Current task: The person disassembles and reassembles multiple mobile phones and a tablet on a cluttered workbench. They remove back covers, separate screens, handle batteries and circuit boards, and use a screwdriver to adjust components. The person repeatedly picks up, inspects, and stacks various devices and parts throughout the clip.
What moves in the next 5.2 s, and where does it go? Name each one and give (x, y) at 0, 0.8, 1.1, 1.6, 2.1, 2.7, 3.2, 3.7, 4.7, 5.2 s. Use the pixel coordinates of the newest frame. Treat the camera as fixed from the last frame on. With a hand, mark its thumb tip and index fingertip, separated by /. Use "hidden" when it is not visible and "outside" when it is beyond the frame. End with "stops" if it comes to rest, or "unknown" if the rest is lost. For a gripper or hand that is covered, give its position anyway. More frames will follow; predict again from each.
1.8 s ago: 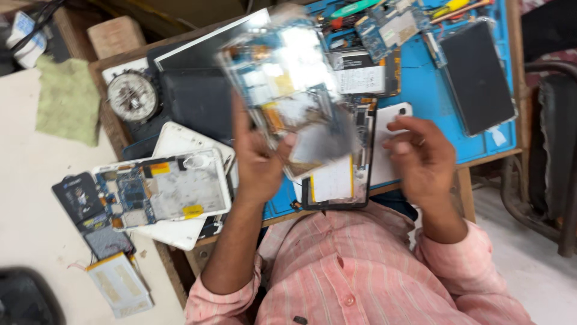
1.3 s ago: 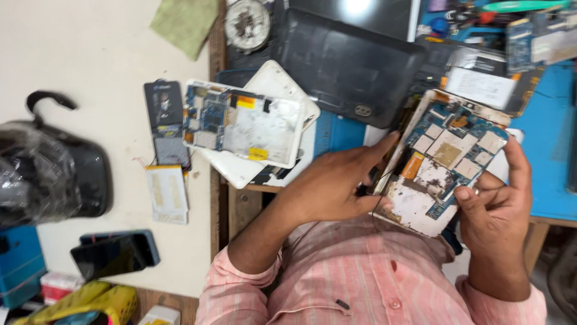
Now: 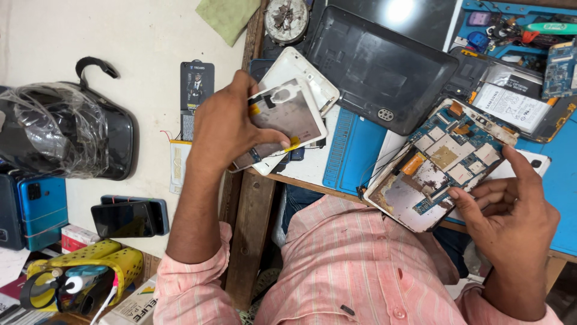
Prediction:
stained tablet chassis with shielded circuit board: (439, 166) (440, 168) (443, 164) (449, 159) (458, 158) (481, 158) (462, 185) hidden hidden hidden
white tablet chassis with blue board and yellow tape: (275, 122) (280, 111) (287, 117) (289, 101) (304, 104) stops
white tablet back cover: (302, 77) (317, 103) (306, 135) (299, 61) (331, 89) stops
black Celkon tablet back cover: (380, 70) (380, 70) (380, 70) (380, 70) (380, 70) (416, 57) (522, 117) (462, 158) (466, 163) (471, 171)
left hand: (289, 144)/(251, 93) (279, 97)/(255, 83) (291, 116)/(253, 73) (293, 137)/(257, 65) (342, 110)/(356, 16) (373, 43)/(382, 9) (420, 97)/(437, 92) (422, 145)/(440, 149) (451, 187)/(464, 118) (453, 184)/(459, 113)
right hand: (454, 189)/(509, 152) (451, 193)/(504, 151) (444, 190)/(501, 147) (449, 187)/(507, 142) (453, 184)/(516, 140) (459, 185)/(519, 138) (547, 198)/(543, 151) (474, 223)/(525, 190) (466, 202)/(517, 166) (480, 187)/(532, 144)

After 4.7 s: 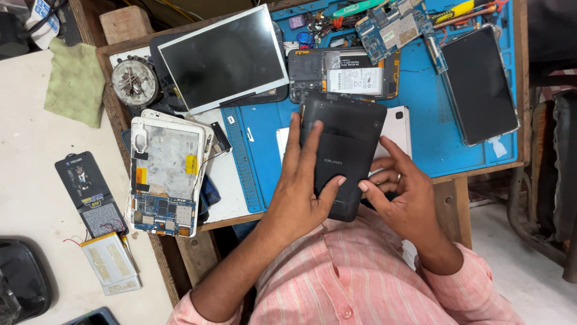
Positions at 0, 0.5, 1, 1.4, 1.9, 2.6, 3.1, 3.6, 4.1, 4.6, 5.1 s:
black Celkon tablet back cover: (338, 155) (342, 161) (348, 159) (354, 162) (367, 157) (370, 161) (346, 158) (330, 159) (357, 171) stops
LCD panel with silver back: (224, 60) (224, 60) (224, 60) (224, 60) (224, 60) (235, 58) (203, 26) (94, 100) (267, 139) (273, 135) (272, 116)
black Ubislate tablet back cover: (158, 68) (158, 68) (158, 68) (158, 68) (158, 68) (258, 102) (226, 22) (150, 143) (231, 161) (252, 158) (262, 145)
black-framed touchscreen glass: hidden hidden hidden hidden hidden hidden hidden hidden (273, 137) (280, 136) (282, 127)
left hand: (340, 179)/(315, 122) (339, 177)/(308, 120) (335, 183)/(310, 125) (338, 184)/(310, 135) (346, 176)/(314, 122) (238, 119)/(220, 11) (220, 70)/outside (94, 131)/(201, 82) (294, 182)/(274, 100) (308, 177)/(272, 93) (286, 123)/(265, 85)
right hand: (363, 183)/(382, 136) (364, 166)/(382, 115) (373, 173)/(396, 127) (382, 173)/(377, 144) (390, 164)/(375, 136) (386, 168)/(386, 128) (357, 163)/(343, 115) (339, 157)/(331, 108) (304, 221)/(305, 121) (321, 216)/(307, 128) (345, 188)/(335, 144)

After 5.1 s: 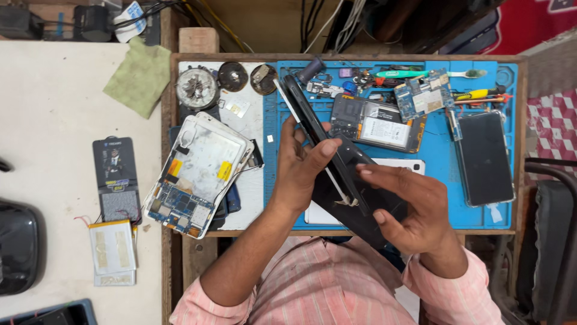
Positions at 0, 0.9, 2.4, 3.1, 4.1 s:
LCD panel with silver back: (311, 140) (297, 137) (260, 146) (258, 147) (256, 152)
black Ubislate tablet back cover: (329, 149) (371, 111) (320, 157) (318, 162) (302, 146)
black-framed touchscreen glass: (323, 149) (365, 112) (317, 160) (308, 157) hidden
left hand: (329, 145)/(309, 115) (289, 158)/(318, 139) (309, 198)/(330, 133) (296, 204)/(307, 115) (296, 197)/(322, 113)
right hand: (373, 209)/(367, 170) (425, 165)/(420, 128) (377, 186)/(366, 151) (335, 231)/(345, 179) (343, 177)/(337, 142)

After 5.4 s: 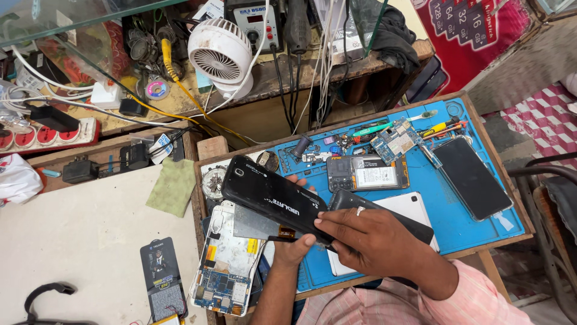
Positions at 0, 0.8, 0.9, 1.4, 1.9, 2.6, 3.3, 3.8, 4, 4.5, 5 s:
LCD panel with silver back: (261, 226) (268, 227) (269, 227) (267, 209) (265, 210) (268, 207) (271, 214) (272, 205) (268, 210) (270, 211) (293, 205)
black Ubislate tablet back cover: (278, 200) (279, 198) (278, 197) (275, 188) (274, 190) (271, 194) (286, 177) (300, 156) (326, 149) (384, 217) (355, 204)
black-framed touchscreen glass: hidden hidden hidden (271, 197) (271, 198) (276, 199) (281, 195) (280, 196) (273, 199) (274, 201) (299, 194)
left hand: (312, 237)/(286, 181) (317, 230)/(284, 183) (317, 226)/(283, 182) (311, 213)/(282, 182) (309, 213)/(280, 183) (317, 215)/(283, 184) (314, 225)/(304, 205) (295, 235)/(297, 191) (279, 239)/(273, 175) (282, 242)/(277, 174) (301, 236)/(308, 187)
right hand: (337, 242)/(321, 222) (337, 237)/(319, 211) (335, 234)/(318, 208) (337, 224)/(318, 199) (335, 219)/(319, 202) (343, 229)/(312, 202) (351, 209)/(329, 177) (349, 188)/(343, 150) (381, 182)/(383, 146) (435, 223)/(429, 201) (387, 214)/(390, 182)

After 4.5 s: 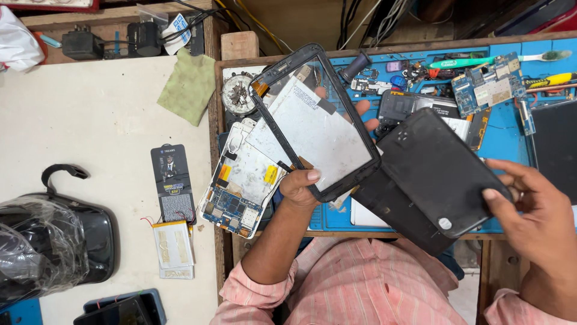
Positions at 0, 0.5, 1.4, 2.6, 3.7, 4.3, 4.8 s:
LCD panel with silver back: (307, 134) (330, 132) (348, 141) (363, 143) (384, 163) (387, 162) (306, 129)
black Ubislate tablet back cover: (444, 173) (445, 156) (445, 156) (445, 156) (445, 156) (445, 156) (440, 149)
black-framed touchscreen glass: (315, 123) (341, 120) (466, 106) (406, 135) (390, 158) (389, 158) (335, 114)
left hand: (317, 175)/(323, 88) (334, 171)/(352, 114) (339, 150)/(340, 129) (321, 126)/(331, 137) (337, 164)/(339, 120) (386, 169)/(399, 162) (291, 138)/(307, 121)
right hand: (484, 190)/(488, 164) (445, 171)/(467, 133) (503, 125)/(495, 118) (415, 165)/(410, 141) (437, 159)/(421, 146) (440, 165)/(441, 131) (442, 199)/(481, 141)

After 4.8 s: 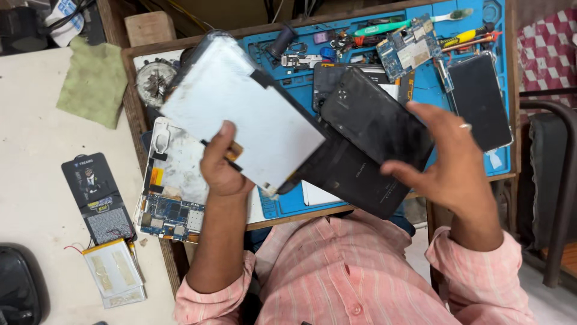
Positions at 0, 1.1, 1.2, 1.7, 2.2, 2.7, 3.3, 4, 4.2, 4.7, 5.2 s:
LCD panel with silver back: (242, 115) (260, 136) (296, 121) (397, 58) (318, 178) (430, 86) (429, 73) (319, 111) (307, 116) (298, 123) (279, 131)
black-framed touchscreen glass: (270, 95) (246, 147) (249, 150) (276, 151) (282, 153) (289, 153) (263, 131) (272, 138) (274, 144) (280, 145) (272, 144)
left hand: (225, 128)/(241, 106) (244, 190)/(246, 83) (230, 182)/(253, 82) (197, 143)/(309, 102) (246, 126)/(317, 126) (227, 138)/(320, 108) (237, 148)/(266, 74) (280, 160)/(286, 88) (284, 163)/(290, 103) (299, 167)/(303, 123) (274, 160)/(298, 97)
right hand: (386, 168)/(415, 106) (308, 192)/(312, 161) (335, 168)/(340, 143) (406, 136)/(421, 98) (361, 138)/(369, 153) (459, 114)/(468, 88) (460, 128)/(485, 120) (356, 151)/(358, 159) (328, 158)/(328, 166) (315, 169)/(311, 176) (290, 187)/(289, 164)

